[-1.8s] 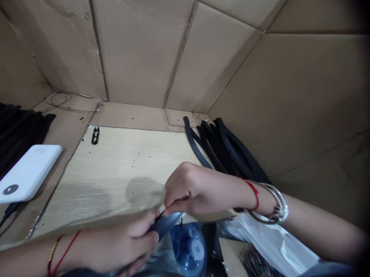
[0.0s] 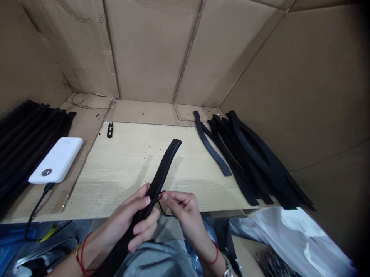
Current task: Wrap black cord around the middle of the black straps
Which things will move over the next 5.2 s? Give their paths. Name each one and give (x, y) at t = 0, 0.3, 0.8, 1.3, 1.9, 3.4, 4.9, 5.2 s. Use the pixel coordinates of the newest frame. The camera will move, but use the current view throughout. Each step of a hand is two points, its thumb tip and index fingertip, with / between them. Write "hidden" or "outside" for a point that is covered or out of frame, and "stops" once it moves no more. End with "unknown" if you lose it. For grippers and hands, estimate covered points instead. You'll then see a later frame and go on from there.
curved black strap: (134, 225) (136, 225) (136, 228) (119, 225) (132, 237) (130, 222) (137, 226) (136, 229)
thin black cord: (161, 206) (161, 206) (204, 159) (163, 223) (151, 220) (151, 209) (155, 196) (156, 199)
left hand: (151, 195)/(159, 199) (151, 196)/(160, 188) (151, 214)/(153, 199) (134, 205)/(136, 184) (140, 211)/(151, 189) (126, 191)/(161, 191) (150, 198)/(155, 202) (149, 197)/(149, 200)
right hand: (162, 195)/(156, 195) (161, 198)/(157, 203) (253, 160)/(247, 159) (237, 188)/(232, 178) (155, 215)/(164, 228) (148, 206)/(148, 213) (156, 196)/(155, 204) (159, 198)/(158, 205)

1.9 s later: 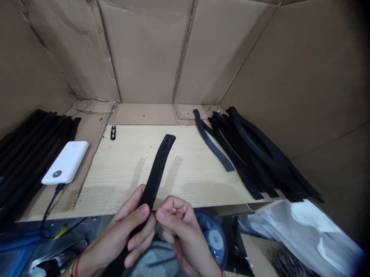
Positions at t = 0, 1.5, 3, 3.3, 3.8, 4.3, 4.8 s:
curved black strap: (138, 227) (135, 216) (141, 217) (141, 220) (141, 213) (143, 221) (145, 215)
thin black cord: (154, 212) (154, 202) (157, 189) (158, 192) (156, 194) (155, 197) (158, 189)
left hand: (144, 204)/(154, 184) (131, 187)/(164, 187) (152, 192)/(158, 196) (151, 191)/(152, 194) (147, 192)/(157, 199) (156, 197)/(153, 221) (152, 187)/(159, 216)
right hand: (158, 206)/(167, 219) (151, 199)/(151, 205) (157, 189)/(158, 196) (161, 191)/(160, 197) (158, 192)/(159, 195) (155, 196)/(156, 195) (157, 187)/(160, 189)

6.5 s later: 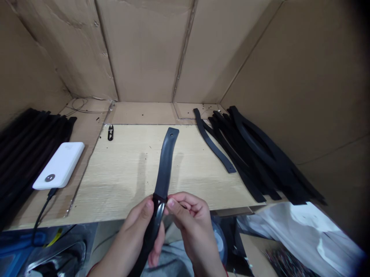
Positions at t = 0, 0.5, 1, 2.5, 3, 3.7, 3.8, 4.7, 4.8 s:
curved black strap: (151, 231) (160, 230) (158, 232) (157, 233) (156, 234) (157, 237) (155, 236) (147, 232) (148, 233)
thin black cord: (162, 200) (166, 203) (165, 202) (167, 204) (169, 206) (166, 214) (166, 212) (160, 205) (161, 207)
left hand: (153, 195)/(168, 213) (163, 203)/(171, 224) (160, 200)/(169, 222) (161, 202)/(170, 224) (165, 207)/(170, 224) (155, 213)/(170, 245) (153, 208)/(168, 243) (151, 204)/(160, 228) (150, 204)/(161, 234)
right hand: (167, 198)/(166, 203) (170, 200)/(170, 206) (170, 202)/(170, 204) (172, 205)/(168, 210) (174, 208)/(174, 206) (166, 218)/(160, 202) (164, 214)/(160, 209) (165, 207)/(161, 198) (163, 213)/(152, 196)

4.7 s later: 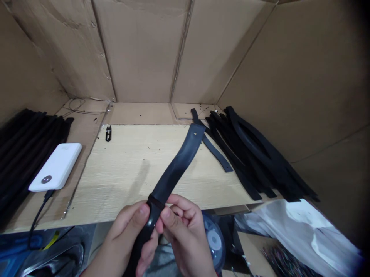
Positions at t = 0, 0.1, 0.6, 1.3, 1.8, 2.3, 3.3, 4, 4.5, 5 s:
curved black strap: (145, 231) (146, 233) (153, 215) (146, 229) (146, 231) (147, 231) (149, 232) (151, 214) (142, 234) (151, 224)
left hand: (149, 203)/(157, 227) (147, 204)/(159, 233) (166, 213)/(164, 216) (151, 197)/(158, 227) (156, 198)/(160, 224) (158, 207)/(161, 224) (158, 206)/(157, 259) (151, 205)/(152, 213) (144, 206)/(149, 208) (153, 202)/(161, 210)
right hand: (162, 206)/(158, 197) (160, 212)/(150, 196) (153, 203)/(151, 206) (159, 201)/(155, 222) (160, 200)/(154, 214) (163, 203)/(158, 202) (160, 210)/(157, 196) (160, 198)/(152, 197) (162, 204)/(157, 192) (158, 203)/(154, 186)

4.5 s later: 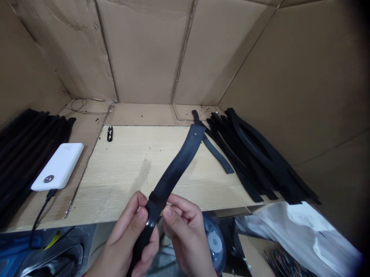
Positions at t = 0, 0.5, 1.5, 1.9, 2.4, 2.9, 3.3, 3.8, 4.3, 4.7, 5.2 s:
curved black strap: (144, 235) (152, 225) (150, 224) (148, 230) (151, 231) (153, 211) (152, 227) (152, 233) (151, 213) (154, 214) (151, 230)
thin black cord: (157, 202) (160, 199) (157, 198) (158, 199) (163, 202) (162, 199) (163, 200) (167, 207) (163, 197) stops
left hand: (145, 206)/(150, 208) (155, 202)/(163, 211) (155, 200)/(157, 230) (150, 199)/(163, 228) (155, 198)/(170, 250) (163, 205)/(166, 216) (156, 206)/(161, 216) (156, 202)/(170, 226) (162, 207)/(164, 201) (161, 204)/(167, 220) (155, 204)/(166, 224)
right hand: (164, 205)/(159, 193) (160, 203)/(155, 186) (159, 197)/(158, 208) (163, 201)/(162, 200) (161, 208)/(155, 200) (164, 199)/(162, 216) (167, 204)/(158, 207) (168, 217)/(159, 205) (166, 199)/(156, 193) (167, 197)/(156, 200) (166, 201)/(163, 205)

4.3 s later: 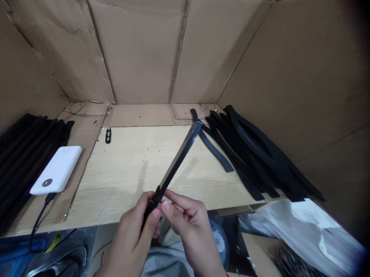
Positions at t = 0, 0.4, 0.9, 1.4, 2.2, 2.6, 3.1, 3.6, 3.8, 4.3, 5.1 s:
curved black strap: (149, 214) (151, 216) (148, 231) (148, 233) (153, 225) (150, 217) (147, 231) (151, 230) (155, 229) (149, 228) (154, 229)
thin black cord: (158, 198) (158, 198) (158, 200) (158, 200) (168, 199) (159, 198) (159, 200) (166, 197) (168, 195) (166, 206) (167, 199)
left hand: (159, 208)/(162, 202) (158, 205)/(165, 221) (152, 205)/(164, 225) (162, 210)/(161, 229) (172, 223)/(170, 217) (159, 212)/(160, 233) (150, 211)/(162, 233) (155, 204)/(173, 241) (161, 200)/(164, 220) (157, 200)/(158, 235) (154, 199)/(174, 226)
right hand: (161, 200)/(152, 195) (162, 198)/(152, 202) (162, 202)/(159, 206) (161, 203)/(162, 202) (168, 206)/(162, 193) (163, 203)/(155, 196) (163, 204)/(160, 201) (169, 201)/(167, 224) (171, 201)/(165, 215) (168, 206)/(169, 183) (165, 200)/(165, 201)

